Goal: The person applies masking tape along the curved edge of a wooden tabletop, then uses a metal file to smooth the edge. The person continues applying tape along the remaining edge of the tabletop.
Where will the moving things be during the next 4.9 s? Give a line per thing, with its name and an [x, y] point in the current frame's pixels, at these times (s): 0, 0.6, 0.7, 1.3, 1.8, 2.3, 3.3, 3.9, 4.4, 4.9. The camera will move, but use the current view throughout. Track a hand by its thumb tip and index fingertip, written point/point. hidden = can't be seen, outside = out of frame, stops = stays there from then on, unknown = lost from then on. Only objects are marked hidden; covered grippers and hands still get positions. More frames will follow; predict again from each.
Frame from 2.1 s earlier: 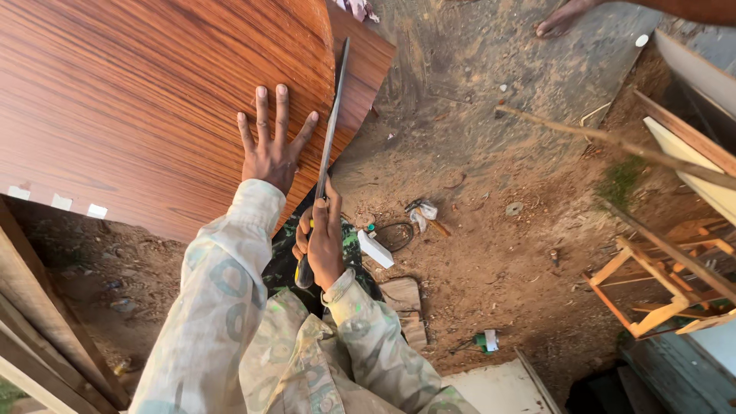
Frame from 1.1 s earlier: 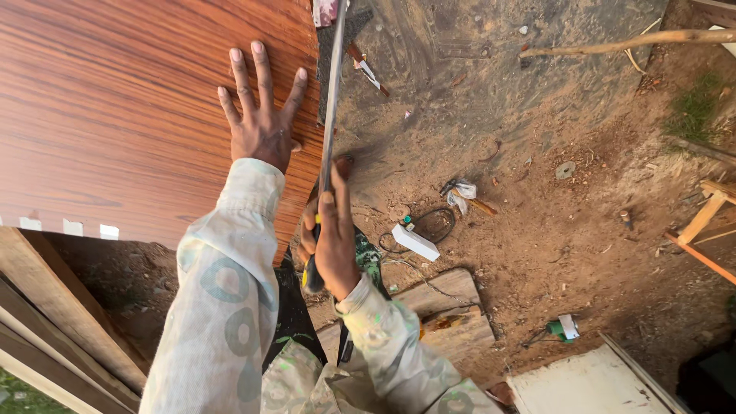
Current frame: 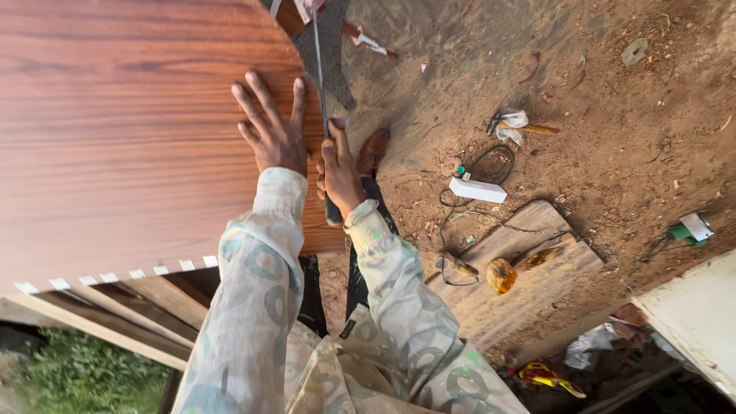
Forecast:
metal file with black and yellow handle: [324, 115] [329, 182] [327, 182] [330, 166] [346, 187] [324, 210] [316, 231] [310, 209] [329, 220] [292, 260]
left hand: [292, 120]/[299, 72] [271, 121]/[298, 71] [286, 130]/[299, 76] [275, 121]/[299, 71] [288, 157]/[318, 129] [289, 171]/[317, 146] [290, 188]/[312, 137] [293, 184]/[312, 143] [285, 195]/[305, 146] [264, 197]/[302, 185]
right hand: [326, 141]/[325, 122] [331, 225]/[329, 200] [329, 226]/[328, 200] [332, 197]/[331, 178] [347, 243]/[348, 212] [325, 248]/[325, 227] [312, 283]/[313, 253] [304, 241]/[305, 221] [314, 283]/[318, 252] [283, 308]/[286, 281]

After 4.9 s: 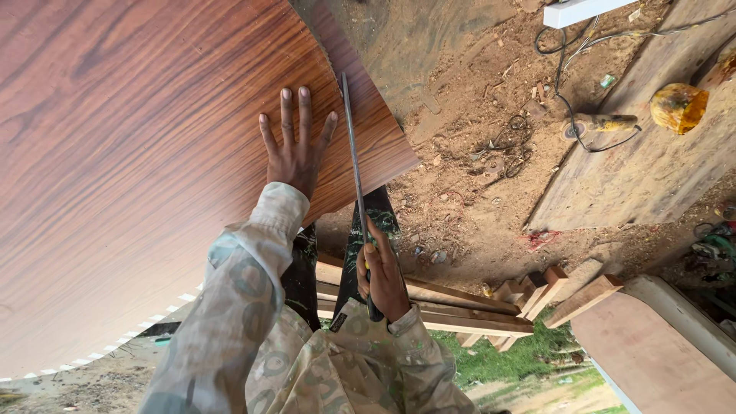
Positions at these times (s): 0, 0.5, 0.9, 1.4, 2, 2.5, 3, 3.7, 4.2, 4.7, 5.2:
metal file with black and yellow handle: [359, 195] [352, 175] [348, 158] [362, 186] [350, 206] [347, 186] [344, 175] [344, 223] [337, 203] [336, 239] [317, 236]
left hand: [307, 146]/[335, 113] [305, 145]/[334, 112] [293, 145]/[328, 110] [308, 147]/[333, 119] [322, 183]/[335, 152] [309, 183]/[338, 152] [313, 180]/[334, 146] [318, 193]/[338, 169] [319, 193]/[336, 168] [282, 198]/[317, 177] [286, 195]/[315, 177]
right hand: [371, 247]/[366, 219] [360, 220]/[357, 197] [353, 196]/[350, 175] [370, 239]/[367, 209] [354, 253]/[353, 225] [346, 222]/[344, 200] [347, 209]/[344, 187] [347, 265]/[344, 241] [337, 231]/[337, 212] [333, 285]/[333, 257] [306, 270]/[310, 247]

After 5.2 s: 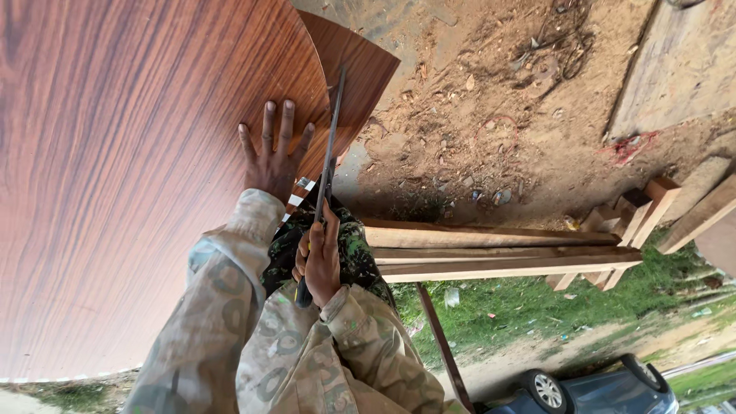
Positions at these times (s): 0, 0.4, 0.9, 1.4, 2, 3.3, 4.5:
metal file with black and yellow handle: [323, 186] [334, 164] [332, 153] [327, 191] [326, 169] [337, 133] [333, 106]
left hand: [287, 153]/[311, 124] [295, 148]/[312, 121] [298, 142]/[313, 116] [291, 142]/[315, 114] [295, 140]/[311, 111] [289, 147]/[316, 118] [306, 154]/[316, 121]
right hand: [318, 224]/[321, 200] [332, 196]/[332, 174] [332, 178]/[332, 159] [323, 225]/[326, 201] [323, 184]/[322, 165] [333, 166]/[338, 141] [344, 157]/[343, 121]

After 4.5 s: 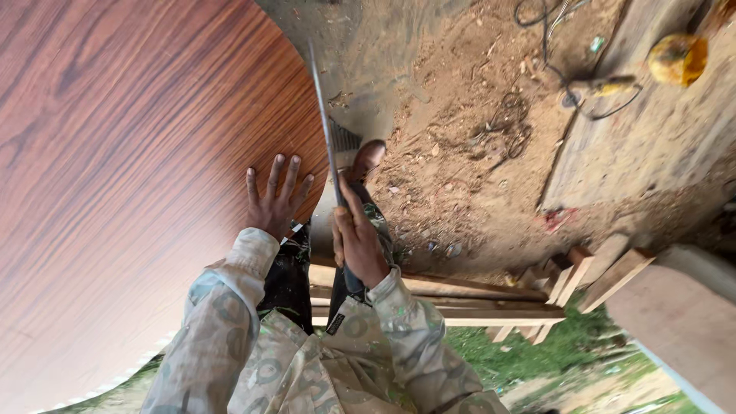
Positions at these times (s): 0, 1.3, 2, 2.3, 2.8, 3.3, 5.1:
metal file with black and yellow handle: [333, 167] [239, 211] [184, 250] stops
left hand: [295, 199]/[310, 173] [240, 241]/[241, 249] [38, 263]/[15, 294] [55, 260]/[28, 287] [45, 269]/[28, 292] [36, 281]/[17, 302] [66, 276]/[58, 295]
right hand: [341, 212]/[341, 181] [301, 211]/[271, 196] [47, 265]/outside outside outside [5, 93]/outside outside

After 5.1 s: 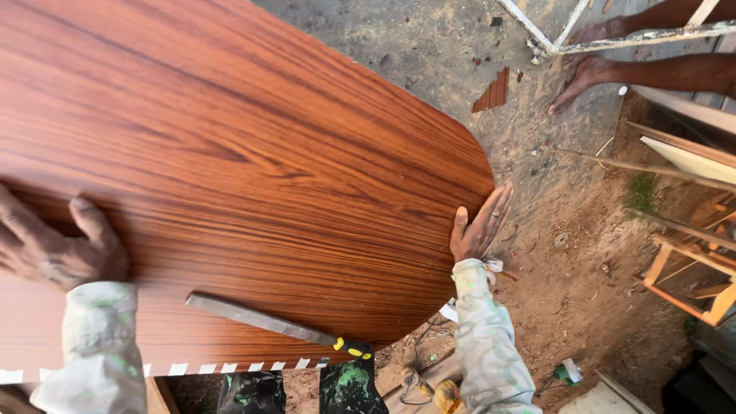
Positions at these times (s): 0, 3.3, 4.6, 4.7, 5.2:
left hand: [81, 204]/outside [319, 175]/[274, 159] [343, 120]/[280, 121] [348, 119]/[284, 119] [355, 114]/[300, 113]
right hand: [462, 207]/[505, 185] [395, 296]/[419, 265] [286, 18]/[263, 6] outside outside

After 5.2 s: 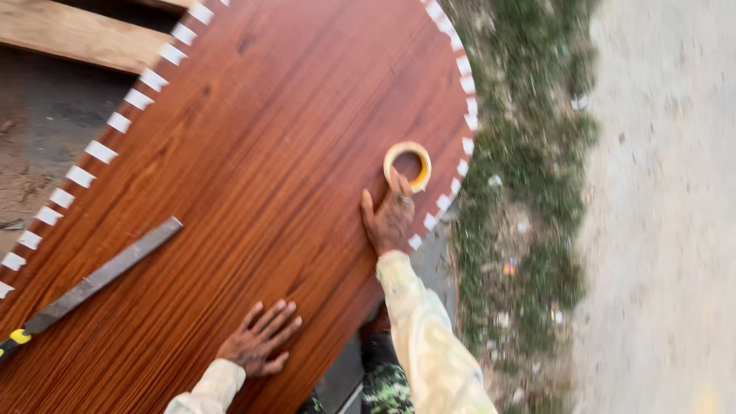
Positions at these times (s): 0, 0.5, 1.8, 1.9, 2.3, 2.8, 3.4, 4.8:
roll of masking tape: [407, 168] [364, 198] [447, 305] [444, 304] [439, 305] [430, 296] [413, 270] [384, 238]
left hand: [288, 355]/[298, 319] [291, 349]/[297, 316] [423, 302]/[417, 291] [426, 303]/[420, 294] [429, 305]/[420, 298] [424, 291]/[414, 292] [405, 251]/[397, 253] [401, 249]/[388, 241]
right hand: [367, 194]/[398, 169] [347, 221]/[366, 213] [441, 306]/[435, 298] [438, 301]/[432, 296] [433, 301]/[434, 295] [432, 288]/[428, 280] [407, 252]/[392, 250] [375, 214]/[368, 215]

